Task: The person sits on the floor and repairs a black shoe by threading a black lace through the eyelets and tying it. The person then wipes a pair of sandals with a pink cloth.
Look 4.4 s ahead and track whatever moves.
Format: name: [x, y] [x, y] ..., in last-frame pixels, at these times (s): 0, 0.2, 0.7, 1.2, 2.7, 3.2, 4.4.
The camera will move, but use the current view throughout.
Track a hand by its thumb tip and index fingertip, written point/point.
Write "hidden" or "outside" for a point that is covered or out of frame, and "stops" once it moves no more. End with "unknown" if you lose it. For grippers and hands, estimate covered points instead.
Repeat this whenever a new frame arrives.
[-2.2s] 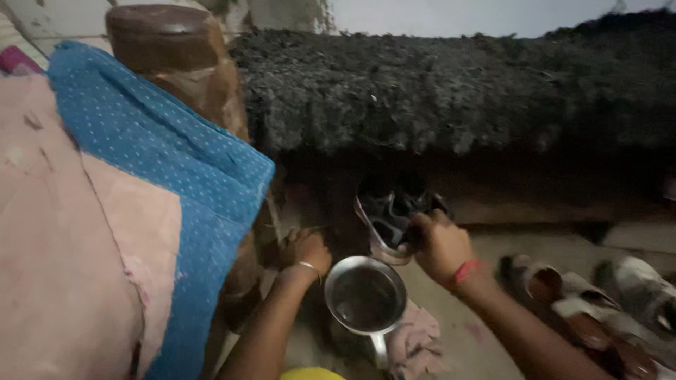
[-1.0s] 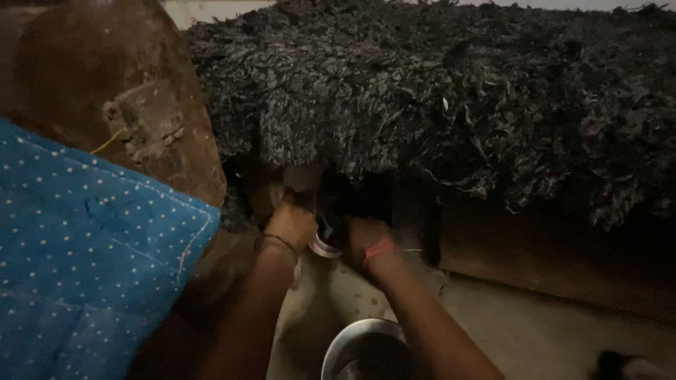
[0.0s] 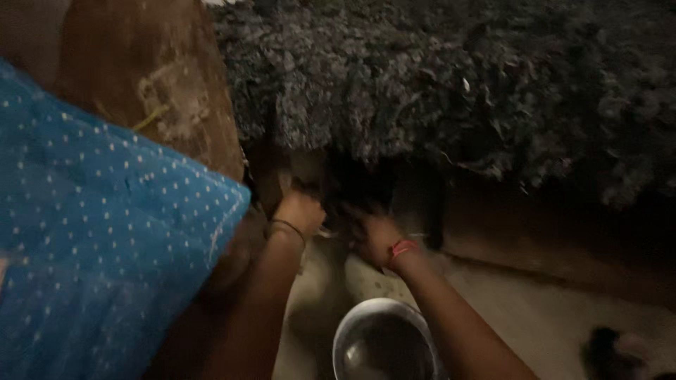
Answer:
pair of black sneakers: [346, 201] [352, 195] [349, 188] [353, 187] [337, 191] stops
pink cloth: [452, 378] [452, 378] [452, 378] [452, 378] [489, 379] [497, 356] [489, 357]
white strap sandal with brown insole: [659, 366] [659, 366] [659, 366] [659, 366] [659, 366] [659, 366] [616, 331]
left hand: [305, 219]/[299, 220] [328, 213]/[331, 194] [326, 185]/[323, 187] [338, 204]/[338, 201] [487, 372]/[480, 352] [491, 366]/[479, 333] [483, 355]/[460, 329]
right hand: [352, 243]/[344, 202] [376, 257]/[376, 211] [372, 266]/[374, 229] [395, 276]/[401, 240] outside outside [603, 356]/[634, 352]

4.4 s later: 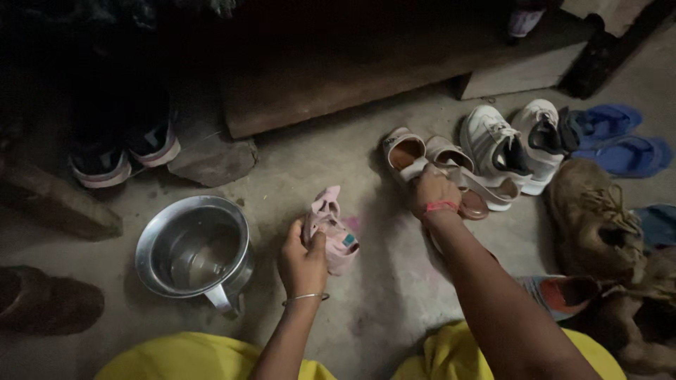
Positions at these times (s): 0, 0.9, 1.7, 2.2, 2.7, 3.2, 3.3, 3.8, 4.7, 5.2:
pink cloth: [332, 229] [308, 248] [325, 254] [340, 258] [311, 248] [355, 290] [349, 290] [358, 274] [329, 234] [298, 274]
white strap sandal with brown insole: [414, 164] [401, 257] [394, 262] [384, 271] [367, 275] [351, 254] [347, 254] [354, 255] [385, 269] [379, 278]
white strap sandal with brown insole: [465, 177] [417, 209] [451, 210] [456, 217] stops
left hand: [322, 229]/[304, 220] [355, 256]/[355, 226] [393, 293]/[416, 275] [329, 270]/[334, 233] [283, 251]/[287, 223] [418, 269]/[382, 250] [412, 246]/[367, 248] [389, 277]/[386, 247] [324, 238]/[318, 215] [326, 292]/[350, 266]
right hand: [412, 185]/[429, 173] [475, 250]/[490, 218] [478, 235]/[497, 209] [379, 309]/[401, 274] [408, 323]/[403, 277] [404, 307]/[414, 258] [404, 315]/[408, 272] [382, 318]/[404, 278] [412, 306]/[405, 253] [413, 307]/[401, 266]

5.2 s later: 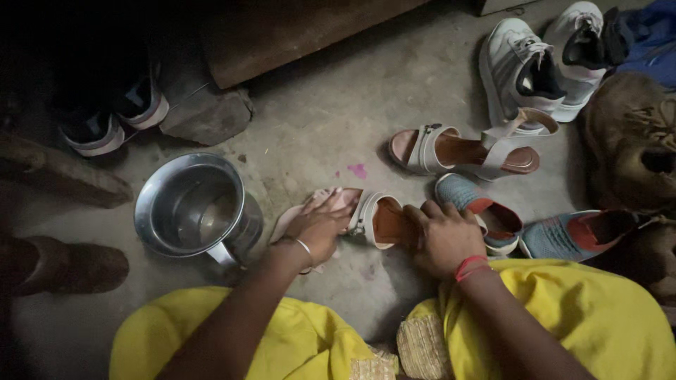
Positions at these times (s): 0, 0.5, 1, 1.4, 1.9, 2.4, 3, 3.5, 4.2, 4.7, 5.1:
pink cloth: [301, 220] [332, 207] [334, 214] [337, 202] [332, 222] [326, 194] [324, 237] [371, 210] [369, 205] [353, 220] [346, 220]
white strap sandal with brown insole: [382, 220] [383, 224] [380, 219] [384, 219] [378, 230] [378, 229] [382, 217] [384, 179] [389, 185] [373, 192] [368, 186]
left hand: [331, 236]/[355, 210] [321, 204]/[320, 188] [342, 222]/[348, 198] [353, 190]/[353, 167] [338, 243]/[344, 217] [343, 193]/[334, 167] [299, 215]/[291, 212] [422, 228]/[404, 202] [440, 200]/[399, 187] [440, 214]/[394, 194] [426, 176]/[381, 194]
right hand: [419, 247]/[407, 207] [420, 256]/[403, 206] [419, 252]/[401, 206] [419, 249]/[405, 209] [421, 254]/[402, 214] [420, 259]/[400, 211] [413, 253]/[413, 210] [404, 248]/[408, 218] [392, 257]/[409, 222] [393, 258]/[404, 233] [382, 254]/[408, 237]

